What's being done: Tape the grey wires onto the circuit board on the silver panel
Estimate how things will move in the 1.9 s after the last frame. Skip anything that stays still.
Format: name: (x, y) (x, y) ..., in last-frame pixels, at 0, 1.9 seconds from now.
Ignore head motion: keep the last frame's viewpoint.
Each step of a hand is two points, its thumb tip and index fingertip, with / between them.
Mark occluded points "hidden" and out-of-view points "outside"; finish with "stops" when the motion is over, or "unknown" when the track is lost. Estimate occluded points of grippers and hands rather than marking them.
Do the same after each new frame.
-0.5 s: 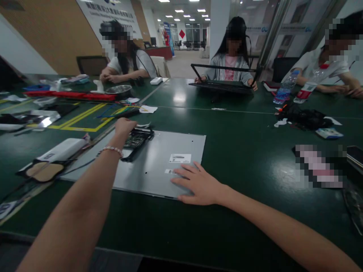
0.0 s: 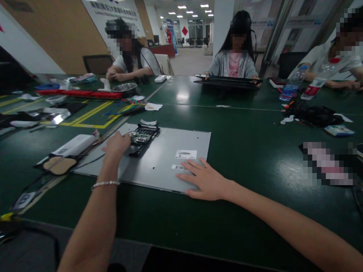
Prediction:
silver metal panel: (155, 156) (167, 160)
left hand: (131, 135)/(123, 135) (117, 142)/(107, 145)
right hand: (186, 195)/(178, 175) (236, 130)/(227, 131)

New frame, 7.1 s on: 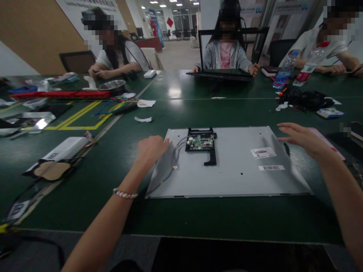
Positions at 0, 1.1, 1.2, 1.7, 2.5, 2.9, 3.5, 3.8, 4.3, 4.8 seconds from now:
silver metal panel: (225, 159) (237, 158) (237, 158) stops
green circuit board in black frame with grey wires: (201, 142) (201, 142) (201, 142) (201, 142) (226, 137) (234, 136) (250, 147) stops
left hand: (169, 140)/(161, 147) (181, 141)/(172, 146) (181, 141)/(173, 146) (181, 137)/(174, 145) (209, 149)/(206, 120) (214, 151)/(213, 122) (230, 166)/(228, 133) (224, 167)/(226, 132) (224, 166)/(226, 132) (223, 168)/(227, 134)
right hand: (282, 129)/(278, 126) (282, 133)/(280, 131) (280, 134)/(279, 132) (272, 139)/(273, 134) (251, 146)/(247, 137) (252, 146)/(246, 137) (252, 144)/(246, 136) (248, 149)/(242, 133) (244, 159)/(240, 135) (245, 163)/(240, 136)

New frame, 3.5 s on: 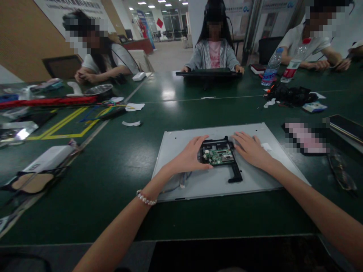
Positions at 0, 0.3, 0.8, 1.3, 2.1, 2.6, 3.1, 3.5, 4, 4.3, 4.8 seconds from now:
long white tape strip: (131, 124) (131, 124) (131, 124) (131, 124) (131, 124) (131, 124) (129, 124) (155, 121) (193, 142) (189, 141) (189, 141)
left hand: (212, 169)/(210, 136) (206, 171)/(208, 135) (206, 169)/(208, 135) (204, 172)/(209, 137) (205, 173)/(209, 139) (150, 131)/(147, 128) (147, 127)/(141, 125) (156, 128)/(160, 128) (189, 151)/(194, 152) (180, 142)/(187, 142) (178, 139)/(180, 134)
right hand: (236, 145)/(231, 137) (230, 151)/(225, 135) (227, 161)/(223, 138) (227, 165)/(222, 138) (228, 165)/(223, 138) unknown

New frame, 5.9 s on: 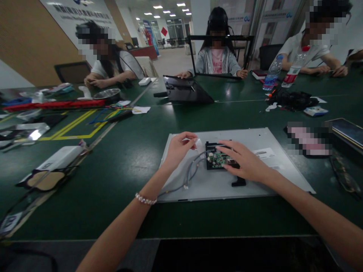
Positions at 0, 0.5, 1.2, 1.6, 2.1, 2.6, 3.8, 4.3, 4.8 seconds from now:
long white tape strip: (198, 144) (200, 145) (210, 160) (211, 160) (211, 160) (228, 137) (225, 140) stops
left hand: (197, 139)/(196, 139) (198, 142)/(197, 141) (203, 148)/(204, 148) (204, 149)/(205, 149) (204, 148)/(205, 150) (206, 152)/(211, 149) (203, 151)/(207, 150) stops
right hand: (227, 166)/(216, 147) (228, 163)/(217, 152) (221, 179)/(213, 173) (221, 177)/(216, 176) (221, 174)/(216, 176) (236, 141)/(230, 141) (230, 147)/(226, 150) (230, 146)/(225, 144) (229, 146)/(227, 148)

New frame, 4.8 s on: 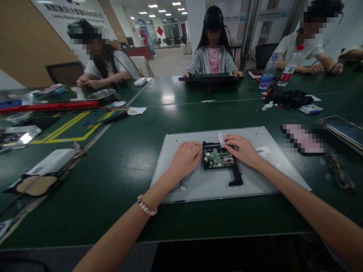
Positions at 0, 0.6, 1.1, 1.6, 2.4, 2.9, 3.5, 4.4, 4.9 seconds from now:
short white tape strip: hidden hidden hidden hidden (193, 147) (192, 150) (190, 152) (194, 153) (201, 160)
left hand: (200, 152)/(203, 151) (200, 151)/(203, 151) (200, 152)/(203, 151) (199, 152)/(203, 151) (189, 147)/(191, 144) (189, 148)/(192, 148) (186, 149)/(191, 147) (191, 152)/(192, 151) (197, 159)/(197, 160)
right hand: (226, 146)/(224, 148) (228, 149)/(226, 150) (229, 144)/(224, 148) (227, 148)/(224, 148) (228, 146)/(223, 143) (229, 146)/(222, 140) (229, 146)/(222, 139) unknown

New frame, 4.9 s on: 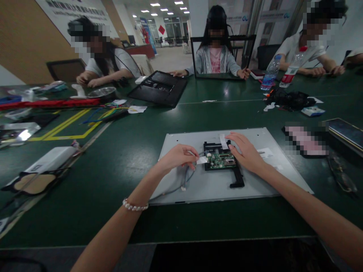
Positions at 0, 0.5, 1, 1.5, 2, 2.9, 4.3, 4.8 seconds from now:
left hand: (198, 159)/(198, 160) (200, 162)/(201, 165) (198, 164)/(202, 165) (198, 165)/(202, 166) (198, 164)/(201, 167) (198, 157)/(199, 158) (189, 155)/(187, 142) (188, 155)/(187, 144)
right hand: (231, 148)/(224, 140) (229, 150)/(222, 142) (213, 174)/(203, 170) (212, 176)/(202, 172) (210, 179)/(201, 172) (238, 147)/(234, 138) (257, 148)/(258, 141) (256, 148)/(257, 141)

